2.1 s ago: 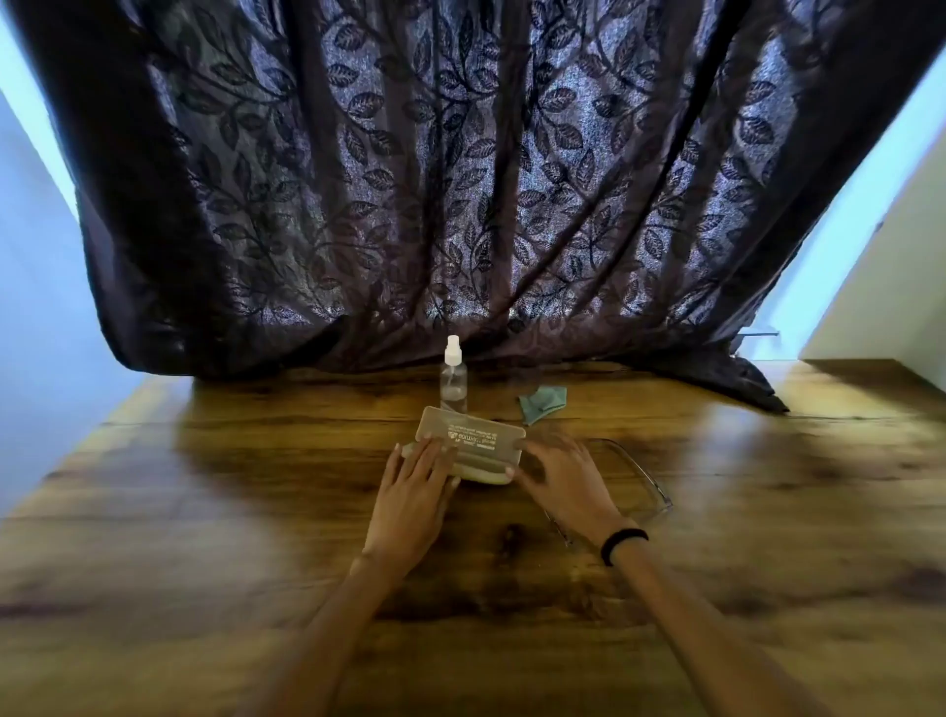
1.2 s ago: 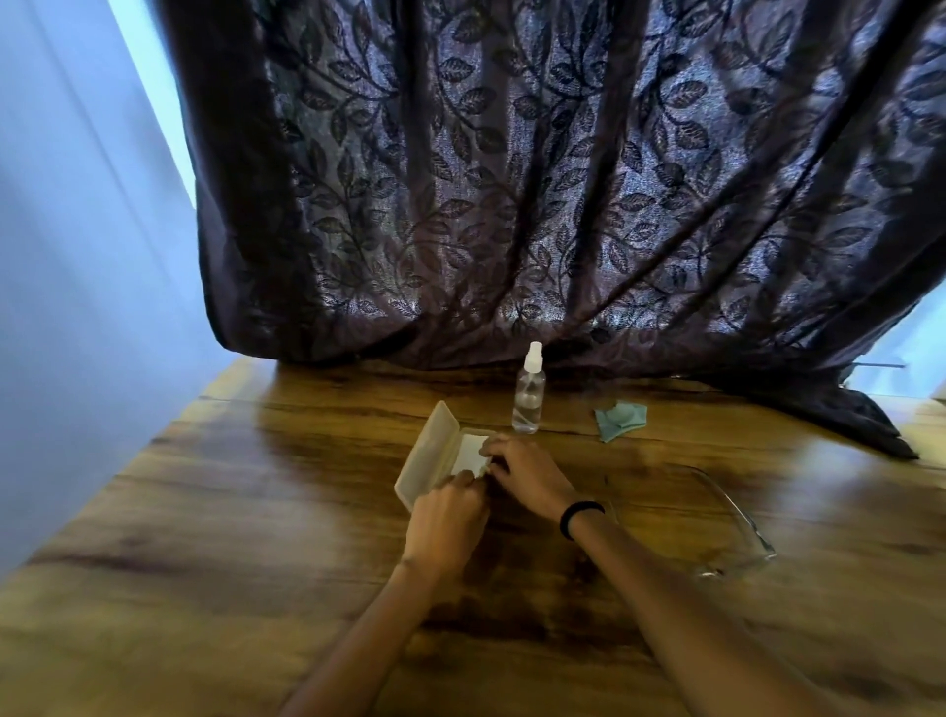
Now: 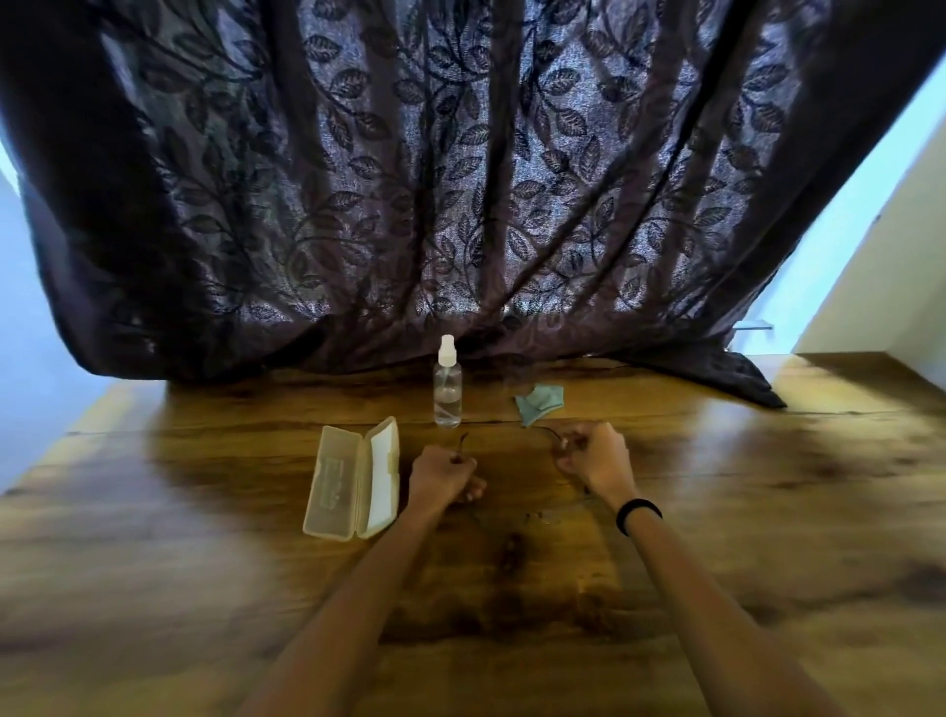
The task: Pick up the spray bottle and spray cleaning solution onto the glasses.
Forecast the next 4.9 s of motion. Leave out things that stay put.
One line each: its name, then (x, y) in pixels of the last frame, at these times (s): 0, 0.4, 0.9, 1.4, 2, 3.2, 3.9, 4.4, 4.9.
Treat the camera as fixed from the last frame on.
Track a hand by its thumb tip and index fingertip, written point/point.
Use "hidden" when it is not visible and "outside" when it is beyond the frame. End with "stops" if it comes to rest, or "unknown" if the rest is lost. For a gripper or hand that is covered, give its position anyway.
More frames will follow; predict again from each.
clear-framed eyeglasses: (529, 510) (520, 508) (520, 508) (517, 497) (525, 388) (524, 295) (517, 303) (518, 309) (530, 310)
clear spray bottle with white nozzle: (448, 384) (448, 384) (446, 381) (474, 341) (599, 343) (579, 351) (629, 356) (625, 434) (623, 442)
left hand: (471, 462)/(474, 469) (458, 452)/(447, 443) (448, 506)/(479, 484) (457, 518)/(494, 485) (462, 393)/(485, 370) (446, 300)/(450, 267) (440, 309)/(435, 273) (447, 315)/(444, 288) (458, 312)/(458, 290)
right hand: (563, 457)/(557, 439) (540, 402)/(539, 390) (429, 383)/(444, 355) (462, 335)/(480, 310) (579, 313)/(628, 237) (535, 323)/(551, 258) (599, 324)/(657, 262) (597, 419)/(620, 416) (602, 340)/(605, 321)

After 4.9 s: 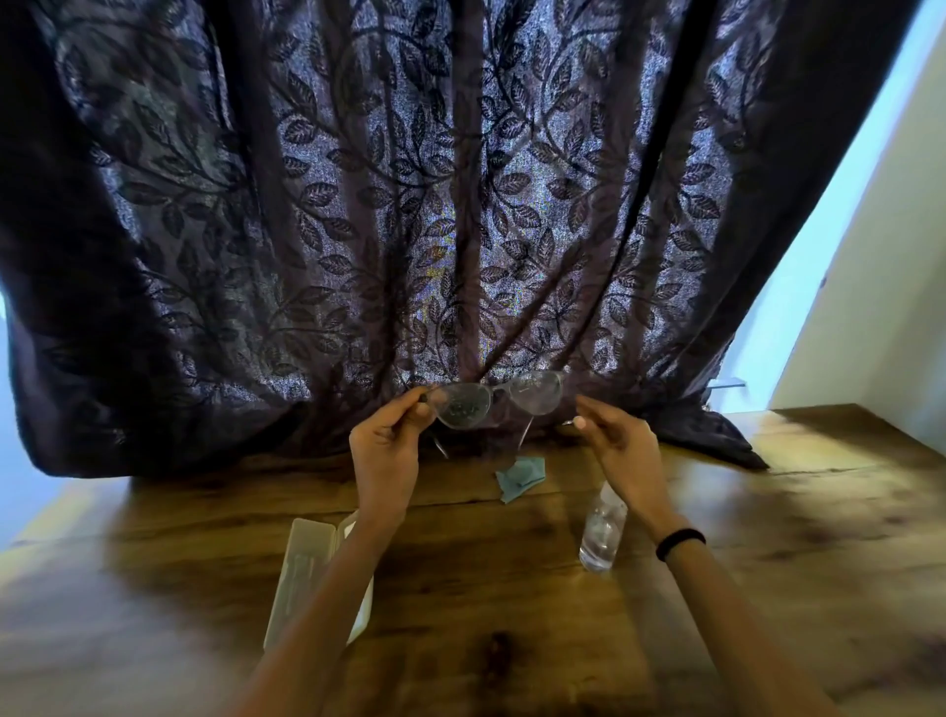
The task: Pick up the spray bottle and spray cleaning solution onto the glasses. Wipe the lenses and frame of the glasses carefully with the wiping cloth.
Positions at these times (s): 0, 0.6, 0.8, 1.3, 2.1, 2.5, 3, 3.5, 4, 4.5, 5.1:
clear-framed eyeglasses: (498, 395) (481, 395) (463, 407) (501, 423) (461, 438) (466, 441) (473, 426) (478, 420) (479, 420) (470, 429) (460, 428)
clear spray bottle with white nozzle: (605, 522) (605, 522) (605, 522) (605, 522) (605, 522) (589, 516) (513, 468) (546, 474) (573, 468) (619, 511) (619, 513)
left hand: (426, 402)/(426, 378) (410, 419)/(405, 391) (401, 436)/(404, 411) (470, 410)/(477, 398) (412, 436)/(417, 422) (412, 443)/(420, 429) (420, 430)/(422, 416) (417, 427)/(420, 412) (420, 428)/(423, 412) (414, 435)/(418, 415) (405, 434)/(407, 413)
right hand: (575, 418)/(576, 397) (553, 421)/(547, 414) (567, 404)/(562, 402) (539, 410)/(539, 415) (568, 474)/(591, 423) (562, 506)/(598, 441) (478, 451)/(481, 393) (515, 439)/(525, 391) (545, 441)/(587, 383) (594, 489)/(640, 441) (605, 437)/(624, 408)

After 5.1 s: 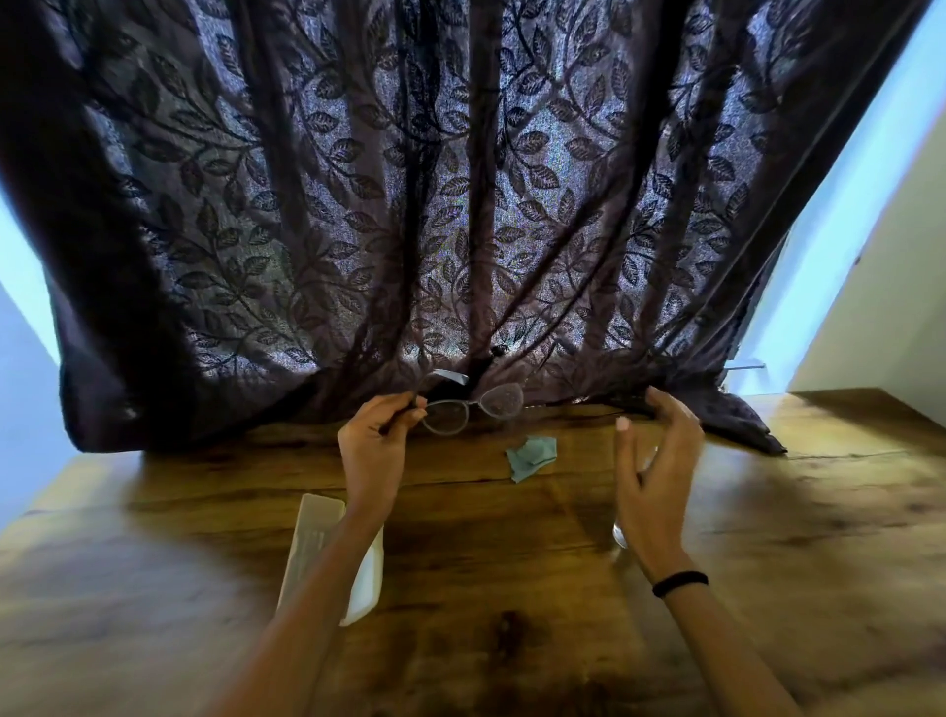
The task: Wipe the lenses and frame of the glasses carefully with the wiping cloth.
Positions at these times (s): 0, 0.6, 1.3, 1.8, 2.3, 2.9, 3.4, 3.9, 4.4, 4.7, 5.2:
clear-framed eyeglasses: (473, 407) (455, 399) (461, 393) (451, 379) (461, 383) (466, 376) (458, 373) (465, 370) (461, 362) (462, 360) (466, 353)
small teal wiping cloth: (531, 457) (527, 457) (510, 442) (455, 403) (438, 412) (435, 404) (449, 385) (450, 390) (442, 377) (448, 396) (445, 376)
left hand: (416, 412)/(419, 390) (399, 411)/(403, 391) (409, 407)/(409, 386) (416, 402)/(414, 381) (398, 390)/(405, 374) (400, 383)/(406, 365) (400, 387)/(407, 367) (402, 384)/(407, 367) (399, 376)/(403, 358) (403, 375)/(405, 354) (404, 365)/(405, 346)
right hand: (626, 419)/(647, 389) (551, 446)/(555, 444) (507, 396)/(509, 403) (467, 386)/(462, 375) (445, 427)/(424, 408) (432, 410)/(412, 388) (436, 408)/(450, 375) (452, 410)/(427, 390) (428, 402)/(414, 357) (451, 397)/(455, 361) (455, 402)/(425, 351)

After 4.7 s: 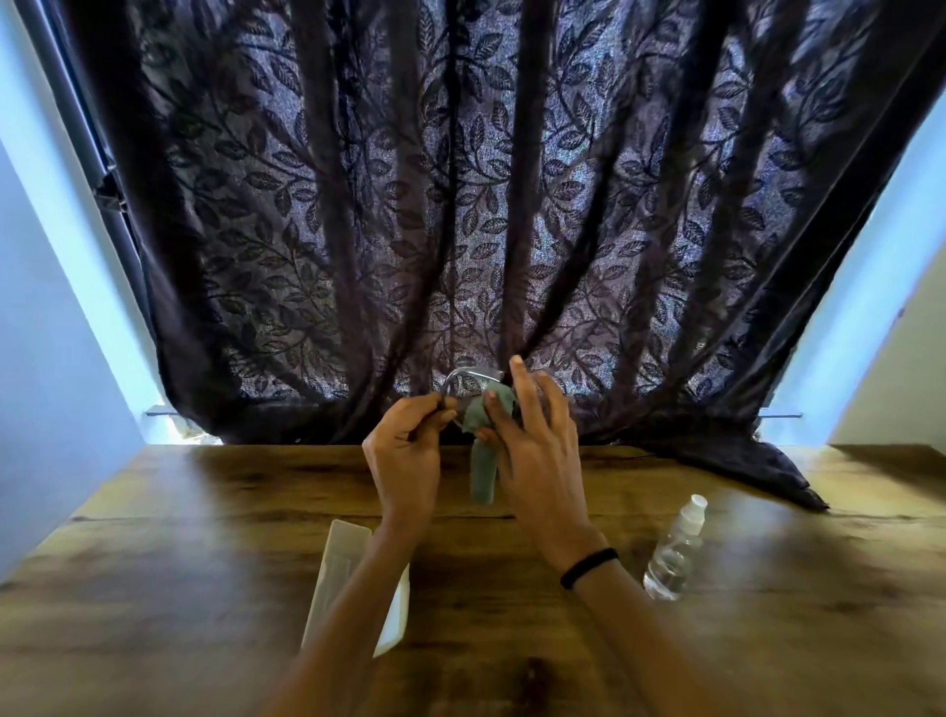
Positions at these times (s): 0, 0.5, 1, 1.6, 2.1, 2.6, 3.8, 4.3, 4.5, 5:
clear-framed eyeglasses: (500, 396) (504, 390) (501, 401) (513, 396) (520, 401) (503, 401) (506, 397) (495, 394) (503, 409) (511, 403)
small teal wiping cloth: (485, 432) (483, 412) (505, 447) (550, 427) (564, 430) (545, 436) (536, 435) (568, 433) (541, 446) (518, 452)
left hand: (441, 408)/(445, 388) (443, 399)/(445, 380) (442, 406)/(442, 385) (452, 407)/(458, 389) (453, 411)/(462, 391) (439, 394)/(441, 369) (442, 399)/(440, 374) (427, 403)/(426, 386) (435, 412)/(435, 397) (447, 423)/(450, 410)
right hand: (487, 433)/(491, 397) (491, 437)/(465, 386) (504, 433)/(496, 412) (553, 383)/(546, 374) (564, 378)/(561, 376) (555, 409)/(538, 391) (536, 406)/(529, 390) (571, 395)/(580, 387) (546, 407)/(554, 389) (513, 423)/(514, 406)

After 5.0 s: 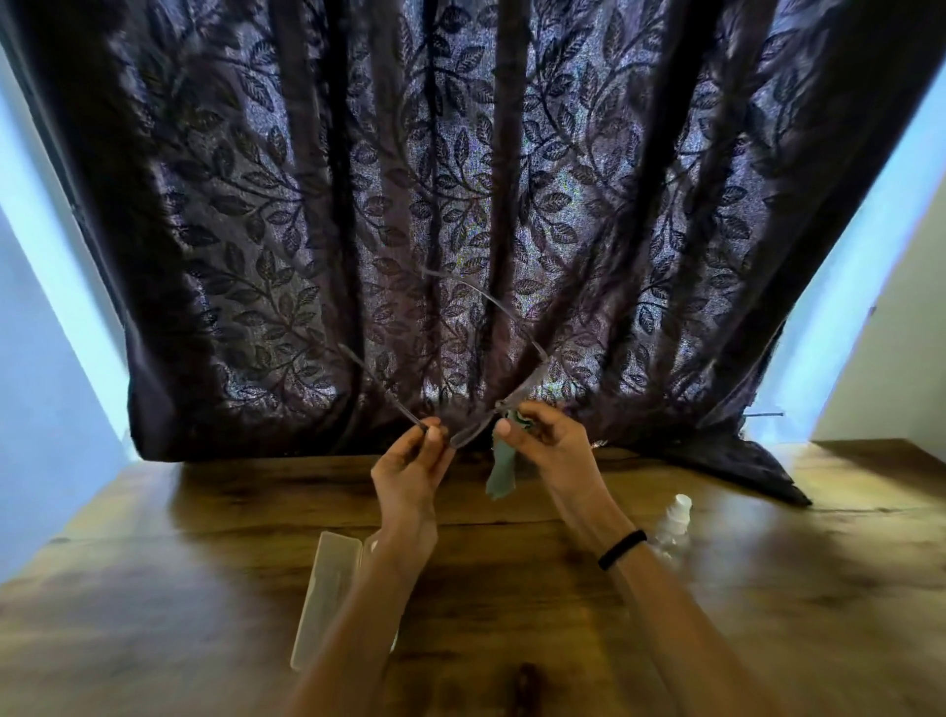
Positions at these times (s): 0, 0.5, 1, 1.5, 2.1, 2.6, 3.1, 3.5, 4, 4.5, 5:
clear-framed eyeglasses: (497, 409) (508, 406) (477, 429) (494, 450) (510, 396) (510, 379) (509, 374) (507, 377) (513, 384) (517, 377) (505, 403)
small teal wiping cloth: (504, 458) (520, 448) (528, 442) (525, 443) (514, 435) (491, 406) (508, 411) (506, 420) (481, 414) (474, 406) (573, 397)
left hand: (433, 431)/(437, 418) (474, 456)/(480, 452) (444, 403)/(457, 383) (453, 438)/(467, 434) (446, 415)/(457, 407) (441, 409)/(458, 395) (443, 412)/(458, 399) (437, 413)/(450, 400) (439, 418)/(456, 404) (439, 418)/(459, 406) (424, 430)/(452, 420)
right hand: (498, 429)/(499, 413) (510, 409)/(514, 403) (515, 440)/(513, 425) (520, 439)/(517, 434) (501, 414)/(508, 391) (498, 409)/(511, 373) (512, 396)/(535, 373) (499, 422)/(516, 398) (474, 436)/(486, 411) (465, 426)/(476, 392) (576, 375)/(603, 342)

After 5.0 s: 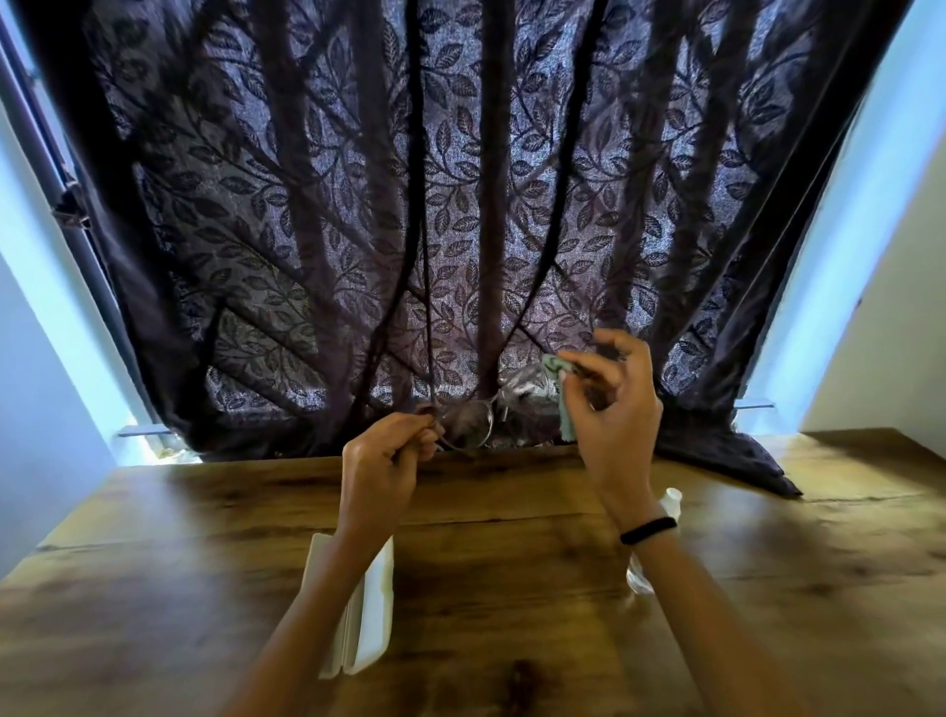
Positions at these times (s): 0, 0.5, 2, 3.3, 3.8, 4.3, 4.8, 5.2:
clear-framed eyeglasses: (495, 401) (497, 397) (503, 391) (479, 406) (475, 409) (444, 386) (464, 402) (484, 428)
small teal wiping cloth: (562, 393) (532, 408) (485, 450) (578, 416) (544, 420) (553, 448) (567, 470) (552, 445)
left hand: (414, 429)/(441, 418) (421, 420)/(439, 409) (434, 424)/(451, 409) (414, 440)/(436, 448) (414, 450)/(436, 454) (395, 442)/(414, 437) (404, 446)/(425, 452) (423, 459)/(440, 467)
right hand: (564, 371)/(591, 338) (527, 401)/(552, 348) (471, 437)/(501, 369) (588, 381)/(599, 364) (547, 396)/(550, 388) (551, 432)/(554, 423) (572, 430)/(568, 446) (552, 410)/(560, 404)

